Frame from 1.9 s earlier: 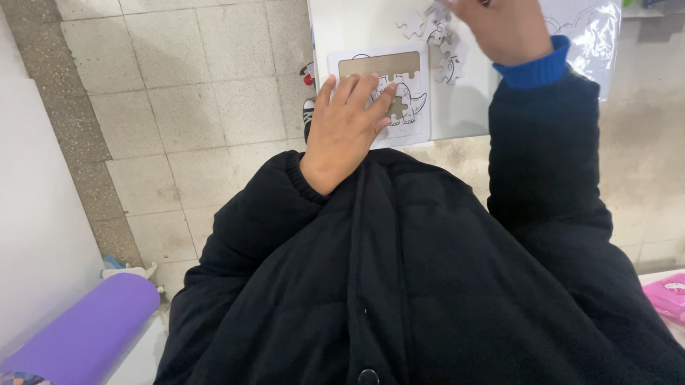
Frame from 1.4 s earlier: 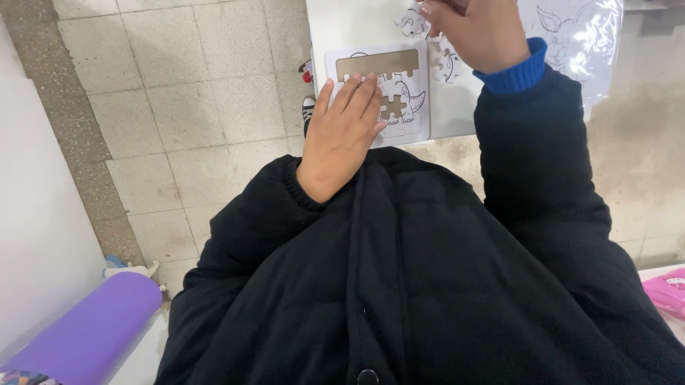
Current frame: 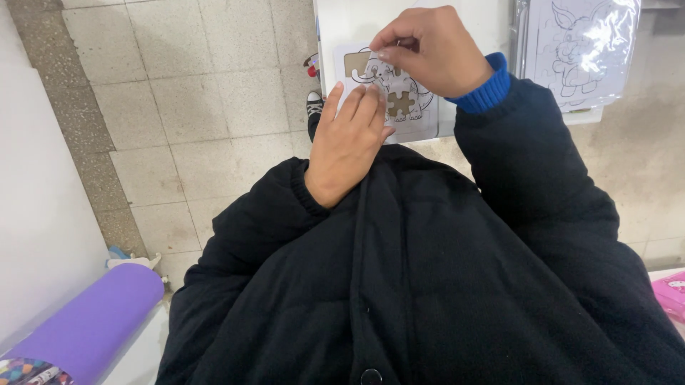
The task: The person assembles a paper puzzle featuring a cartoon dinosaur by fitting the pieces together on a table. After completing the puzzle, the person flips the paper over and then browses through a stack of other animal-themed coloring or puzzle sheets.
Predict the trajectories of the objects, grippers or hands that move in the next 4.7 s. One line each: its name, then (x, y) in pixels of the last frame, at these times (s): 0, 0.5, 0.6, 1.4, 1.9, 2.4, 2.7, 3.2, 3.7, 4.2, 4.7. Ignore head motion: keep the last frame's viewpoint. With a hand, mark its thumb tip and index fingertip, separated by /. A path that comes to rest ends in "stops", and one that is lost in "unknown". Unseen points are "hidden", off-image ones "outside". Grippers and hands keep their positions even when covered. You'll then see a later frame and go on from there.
puzzle piece with dinosaur face: (379, 66) (377, 65) (380, 59) (374, 62) (369, 64) (368, 64) (368, 65) (365, 68) (363, 70) stops
white corner puzzle piece: (444, 25) (444, 25) (444, 25) (444, 25) (444, 25) (444, 25) (444, 25) (444, 25) (444, 25) (436, 28) (348, 71)
left hand: (389, 134)/(380, 94) (387, 136)/(379, 101) (386, 134)/(381, 97) (385, 134)/(381, 100) (385, 134)/(380, 98) (384, 132)/(379, 97) (382, 128)/(377, 98) (356, 91)/(367, 63) (362, 93)/(371, 61) (348, 109)/(363, 73) (360, 129)/(366, 95)
right hand: (381, 53)/(377, 43) (382, 66)/(388, 56) (389, 58)/(385, 40) (382, 62)/(384, 47) (381, 64)/(384, 51) (378, 60)/(377, 55) (395, 82)/(384, 62) (422, 79)/(390, 63) (459, 39)/(469, 25) (446, 31)/(457, 23) (358, 62)/(357, 51)

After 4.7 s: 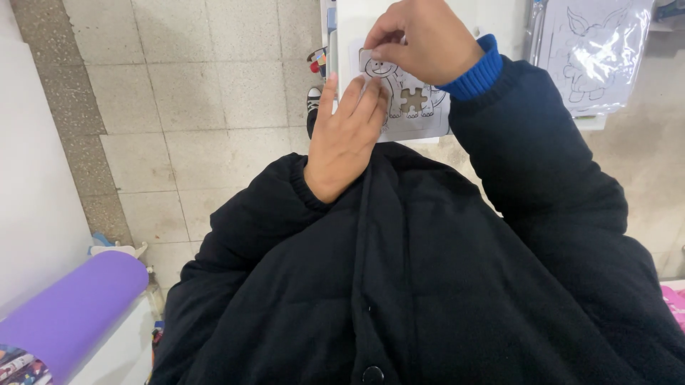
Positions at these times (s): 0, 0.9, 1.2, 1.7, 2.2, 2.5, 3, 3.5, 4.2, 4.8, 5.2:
white corner puzzle piece: (367, 58) (375, 25) stops
puzzle piece with curved black line: hidden hidden (465, 58) (438, 66) (457, 53) (474, 39) (474, 39) (476, 41) (448, 58) stops
left hand: (372, 121)/(380, 86) (369, 104)/(384, 72) (361, 85)/(379, 52) (354, 81)/(378, 53) (358, 76)/(374, 52) (352, 79)/(373, 48) (350, 81)/(375, 45) (352, 80)/(377, 48) (377, 83)/(376, 44) stops
right hand: (373, 53)/(373, 42) (434, 28)/(432, 23) (475, 52)/(469, 44) (451, 68)/(448, 58) (459, 59)/(456, 49) (503, 39)/(503, 28) (518, 39)/(514, 25) (472, 58)/(493, 39) (461, 61)/(458, 46) (462, 52)/(461, 33) (457, 50)/(455, 35)

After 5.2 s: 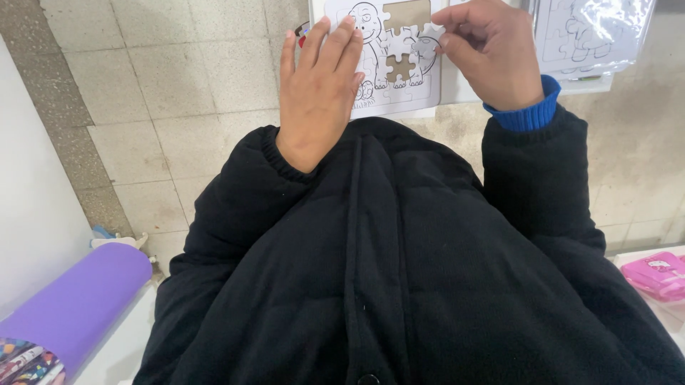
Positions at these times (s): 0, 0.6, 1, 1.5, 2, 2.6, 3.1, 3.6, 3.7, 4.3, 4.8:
puzzle piece with curved black line: (429, 44) (423, 54) (422, 54) (416, 65) (403, 72) (404, 70) (409, 72) (410, 68) (405, 68) (392, 79) (473, 45)
left hand: (359, 75)/(357, 32) (360, 76)/(358, 33) (360, 75)/(357, 32) (359, 75)/(357, 32) (359, 75)/(355, 32) (358, 76)/(355, 33) (358, 76)/(354, 33) (359, 75)/(353, 39) (378, 80)/(373, 45) (383, 71)/(384, 60) (363, 78)/(366, 42)
right hand: (443, 36)/(440, 19) (444, 43)/(438, 26) (445, 42)/(439, 25) (434, 49)/(434, 29) (417, 57)/(417, 35) (419, 54)/(419, 32) (424, 58)/(417, 30) (426, 52)/(422, 30) (422, 53)/(420, 29) (398, 81)/(394, 58) (491, 38)/(491, 25)

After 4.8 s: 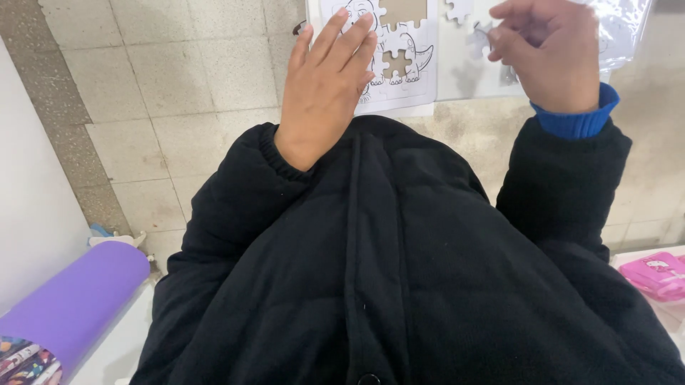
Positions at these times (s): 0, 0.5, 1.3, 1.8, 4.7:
puzzle piece with curved black line: (482, 41) (469, 61) stops
blank white corner puzzle piece: (458, 9) (464, 10) (472, 11) (426, 59) (429, 8)
left hand: (368, 74)/(372, 36) (375, 82)/(373, 39) (373, 85)/(374, 40) (372, 83)/(372, 41) (392, 100)/(399, 44)
right hand: (500, 34)/(501, 21) (459, 10)/(475, 8) (466, 26)/(477, 11) (427, 71)/(424, 44) (440, 10)/(444, 8)

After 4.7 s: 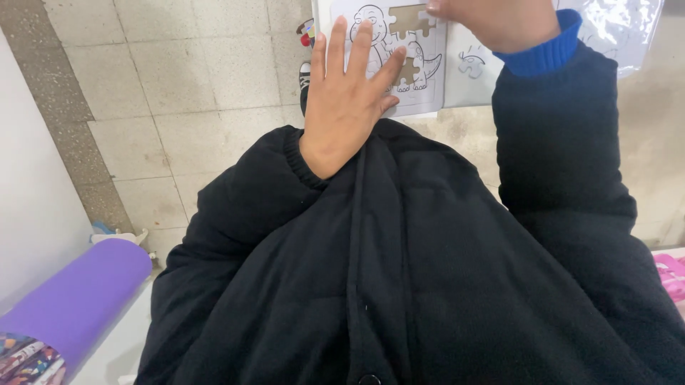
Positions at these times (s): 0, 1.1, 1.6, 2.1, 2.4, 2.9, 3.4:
puzzle piece with curved black line: (472, 63) (472, 63) (472, 63) (472, 63) (472, 63) (471, 61) (403, 19)
left hand: (395, 101)/(402, 45) (392, 97)/(399, 42) (391, 95)/(398, 43) (391, 95)/(385, 40) (388, 90)/(393, 41) (388, 90)/(393, 45) (389, 96)/(395, 47)
right hand: (442, 10)/(447, 8) (433, 47)/(416, 37) (453, 35)/(432, 26) (437, 59)/(416, 34) (515, 35)/(499, 20) (468, 71)/(482, 42) (418, 9)/(422, 4)

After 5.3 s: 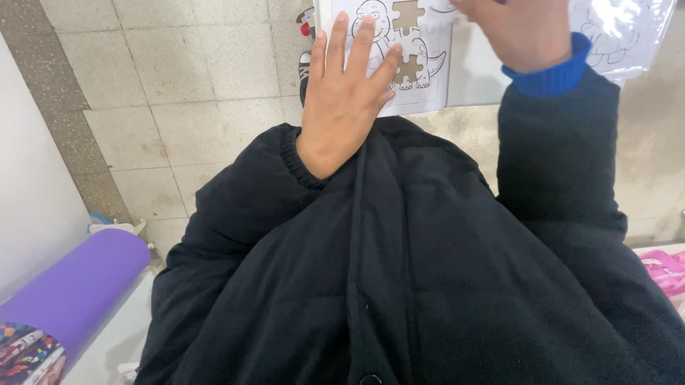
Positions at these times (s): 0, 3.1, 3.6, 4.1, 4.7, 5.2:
white edge puzzle piece: hidden (414, 6) (408, 15) (405, 14) (395, 13) (398, 14)
left hand: (389, 91)/(396, 46) (392, 95)/(386, 43) (394, 96)/(387, 45) (393, 94)/(387, 41) (389, 85)/(383, 29) (390, 85)/(390, 30)

